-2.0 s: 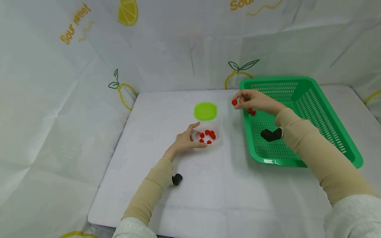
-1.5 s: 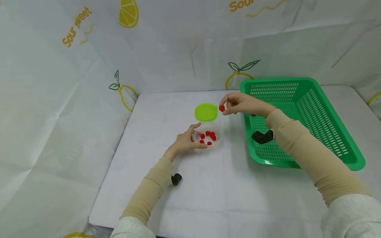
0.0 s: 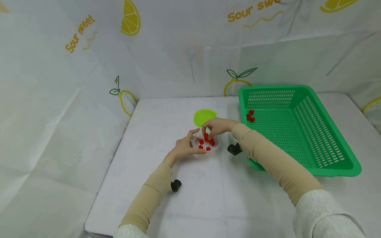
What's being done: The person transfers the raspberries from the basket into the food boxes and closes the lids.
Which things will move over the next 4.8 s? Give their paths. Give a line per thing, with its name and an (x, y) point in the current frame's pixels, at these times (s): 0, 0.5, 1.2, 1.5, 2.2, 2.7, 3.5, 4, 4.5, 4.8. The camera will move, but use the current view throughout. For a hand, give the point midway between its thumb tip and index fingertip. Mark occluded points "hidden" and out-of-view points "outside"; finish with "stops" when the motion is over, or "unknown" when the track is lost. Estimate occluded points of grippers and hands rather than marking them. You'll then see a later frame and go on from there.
red raspberry: (206, 136) (204, 145) stops
right hand: (211, 138) (211, 139) (211, 136) (213, 127) (242, 104) (254, 106) (258, 118) (257, 119) stops

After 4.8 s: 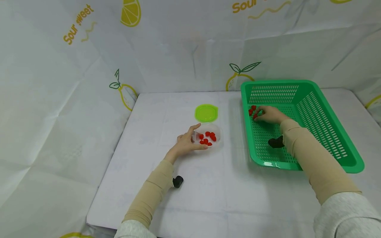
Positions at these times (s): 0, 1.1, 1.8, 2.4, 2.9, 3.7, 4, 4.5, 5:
red raspberry: (255, 116) (259, 111) (254, 105) (234, 109) (222, 114) (209, 125) (210, 126) (211, 129) (212, 134)
right hand: (259, 117) (263, 111) (258, 106) (238, 109) (227, 115) (214, 125) (214, 127) (215, 130) (215, 131)

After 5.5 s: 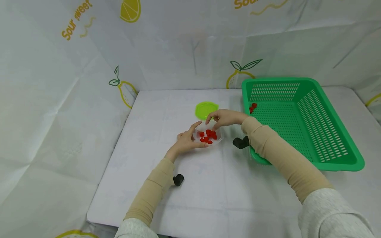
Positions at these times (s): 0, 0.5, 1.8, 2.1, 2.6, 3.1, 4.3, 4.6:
right hand: (214, 127) (215, 117) (258, 95) (258, 101) (254, 109) (254, 111) (256, 116) (256, 116)

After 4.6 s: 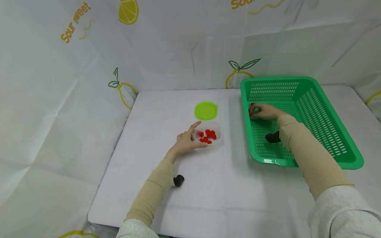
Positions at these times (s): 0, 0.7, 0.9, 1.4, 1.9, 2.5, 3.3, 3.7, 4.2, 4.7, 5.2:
red raspberry: (251, 114) (253, 114) (254, 112) (247, 106) (234, 111) (212, 118) (208, 129) (204, 131) stops
right hand: (255, 116) (259, 114) (260, 112) (252, 106) (238, 110) (216, 118) (212, 128) (211, 129) (210, 127) (215, 111) (241, 91)

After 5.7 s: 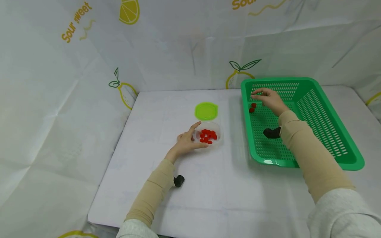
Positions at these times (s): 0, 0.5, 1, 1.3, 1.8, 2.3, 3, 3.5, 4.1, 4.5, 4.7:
red raspberry: (252, 110) (252, 110) (252, 110) (252, 110) (251, 110) (252, 110) (258, 105) (251, 102) (233, 103) (221, 110) (219, 112)
right hand: (256, 94) (258, 105) (259, 108) (257, 111) (255, 112) (257, 111) (263, 106) (256, 104) (239, 106) (227, 112) (225, 113)

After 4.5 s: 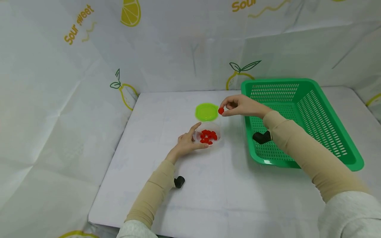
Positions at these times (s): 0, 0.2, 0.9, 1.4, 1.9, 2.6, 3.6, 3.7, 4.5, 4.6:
red raspberry: (221, 110) (219, 113) (207, 123) (208, 130) (207, 134) stops
right hand: (227, 112) (225, 114) (212, 123) (213, 131) (212, 132) (212, 131) (250, 91) (254, 89) (259, 98) (259, 100)

